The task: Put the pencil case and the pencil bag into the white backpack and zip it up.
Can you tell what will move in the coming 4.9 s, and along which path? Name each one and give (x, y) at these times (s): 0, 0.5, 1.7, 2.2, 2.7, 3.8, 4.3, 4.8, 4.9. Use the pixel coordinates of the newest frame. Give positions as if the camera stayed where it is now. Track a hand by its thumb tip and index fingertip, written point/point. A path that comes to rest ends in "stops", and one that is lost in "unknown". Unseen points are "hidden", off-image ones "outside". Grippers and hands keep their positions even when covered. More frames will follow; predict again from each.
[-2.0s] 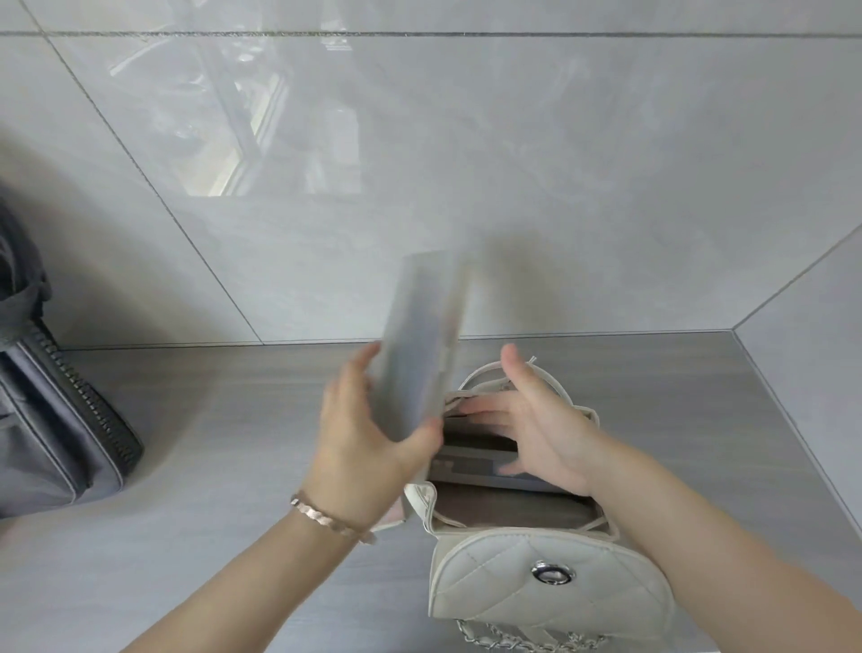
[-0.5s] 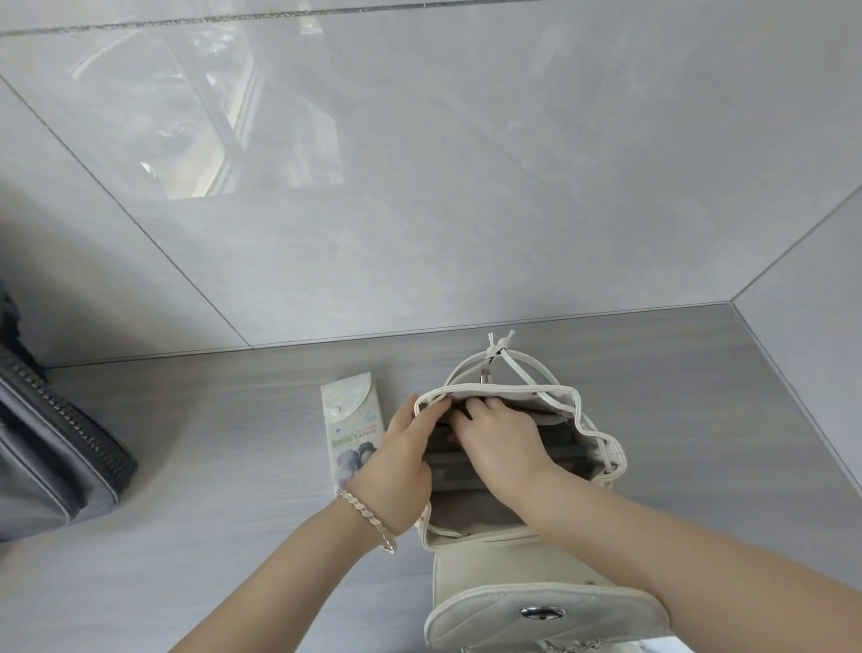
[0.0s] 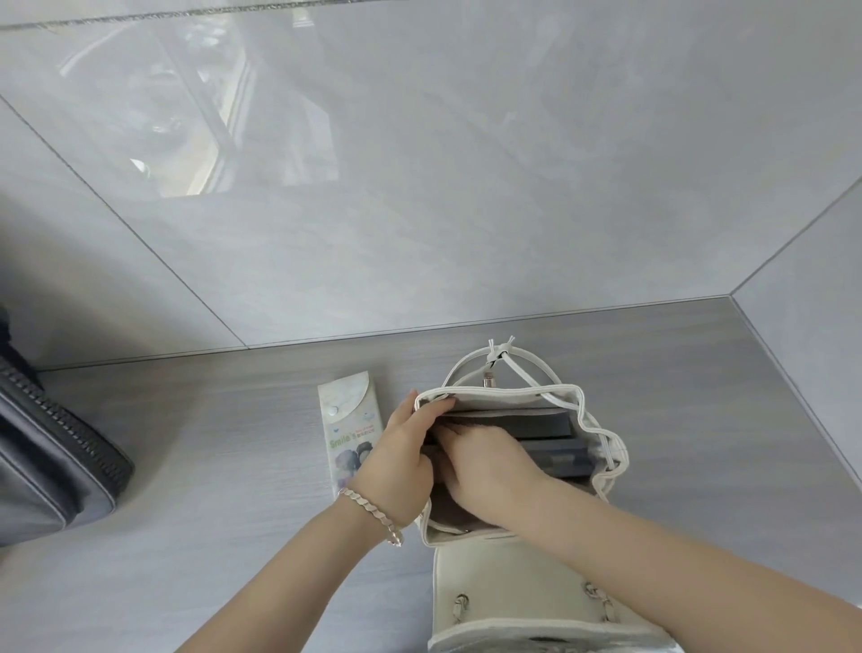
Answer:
translucent plastic pencil case: (512, 427) (485, 432) hidden hidden hidden hidden hidden hidden hidden
white and pink printed pencil bag: (353, 447) (364, 454) (491, 442) (491, 447) (490, 447) (504, 473) (513, 440) (508, 448) (510, 454)
white quilted backpack: (519, 498) (513, 499) (534, 504) (536, 502) (535, 496) (528, 504) (538, 494) (534, 501) (533, 506)
left hand: (407, 459)/(461, 400) (364, 411)/(373, 398) (500, 498)/(561, 384) (507, 500)/(558, 383) (508, 495)/(548, 394) (443, 427)/(406, 442) (451, 491)/(444, 490) (457, 484)/(426, 500) (457, 496)/(429, 504)
right hand: (446, 454)/(437, 429) (494, 430)/(482, 411) (592, 420)/(576, 406) (607, 402)/(593, 417) (606, 405)/(594, 427) (445, 457)/(489, 452) (468, 414)/(501, 421) (463, 504)/(463, 414) (465, 514)/(461, 407)

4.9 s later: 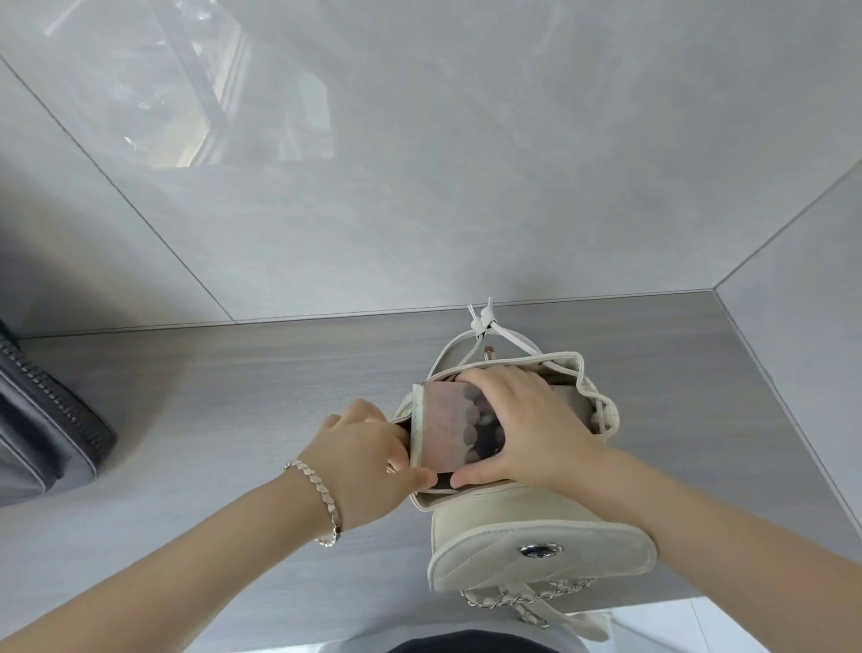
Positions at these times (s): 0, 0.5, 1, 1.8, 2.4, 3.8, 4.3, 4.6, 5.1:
white and pink printed pencil bag: (494, 427) (492, 437) (491, 405) (500, 412) (498, 427) (508, 461) (508, 461) hidden hidden
white quilted backpack: (515, 478) (516, 477) (519, 453) (526, 452) (521, 474) (510, 485) (492, 412) (464, 404) (475, 402)
left hand: (441, 466)/(414, 475) (430, 403)/(421, 416) (454, 416)/(415, 413) (418, 405)/(421, 402) (409, 383)/(429, 374) (400, 428)/(446, 385) (376, 409)/(417, 349) (403, 457)/(414, 414) (425, 467)/(537, 419)
right hand: (449, 484)/(448, 382) (443, 484)/(452, 394) (445, 441)/(472, 366) (462, 449)/(465, 356) (473, 463)/(442, 385) (502, 352)/(511, 333) (492, 307)/(487, 320) (471, 407)/(471, 430) (484, 453)/(518, 480)

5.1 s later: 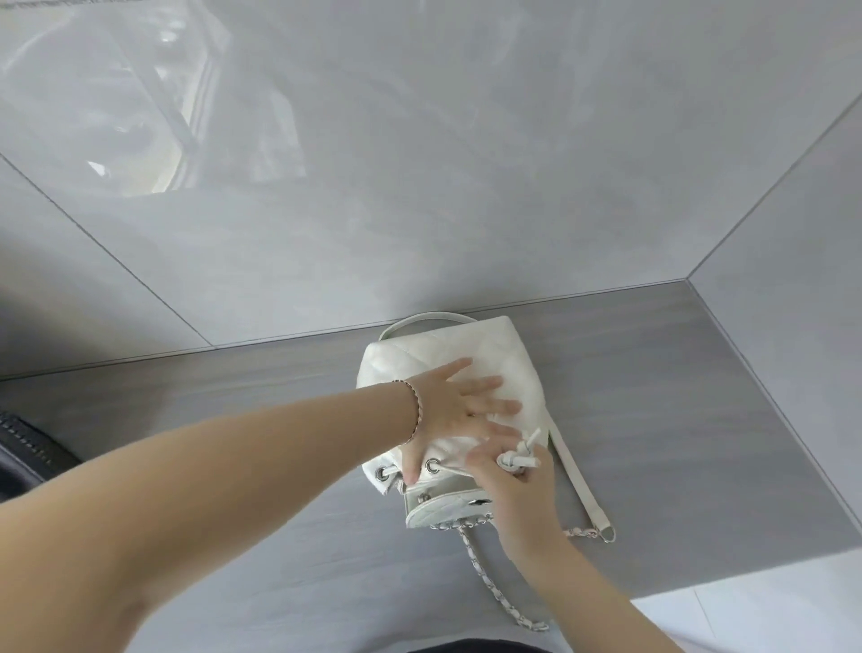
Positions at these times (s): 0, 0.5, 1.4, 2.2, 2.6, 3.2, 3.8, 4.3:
left hand: (412, 479)/(520, 422) (421, 479)/(517, 421) (489, 455)/(479, 442) (506, 425)/(470, 425) (500, 464)/(468, 456) (399, 407)/(389, 380) (467, 408)/(471, 418) (473, 404)/(466, 411)
right hand: (465, 463)/(498, 487) (437, 486)/(488, 526) (423, 457)/(428, 412) (453, 465)/(468, 470) (461, 453)/(451, 469) (462, 443)/(470, 436) (474, 480)/(484, 487) (476, 412)/(493, 422)

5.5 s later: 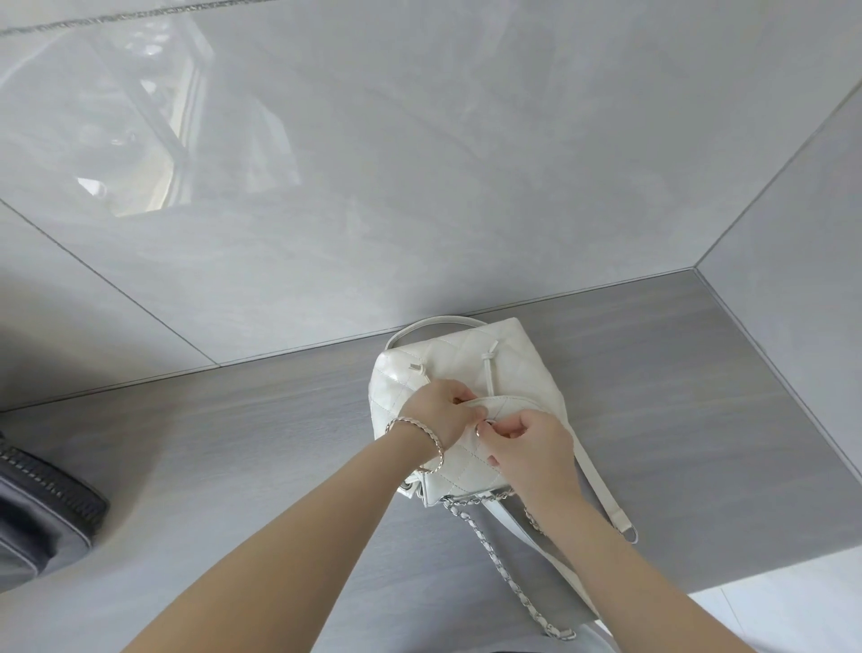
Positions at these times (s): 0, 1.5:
white quilted backpack: (466, 407) (513, 362)
left hand: (486, 406)/(482, 407) (472, 379)/(489, 401)
right hand: (480, 423)/(491, 446) (581, 491)/(590, 495)

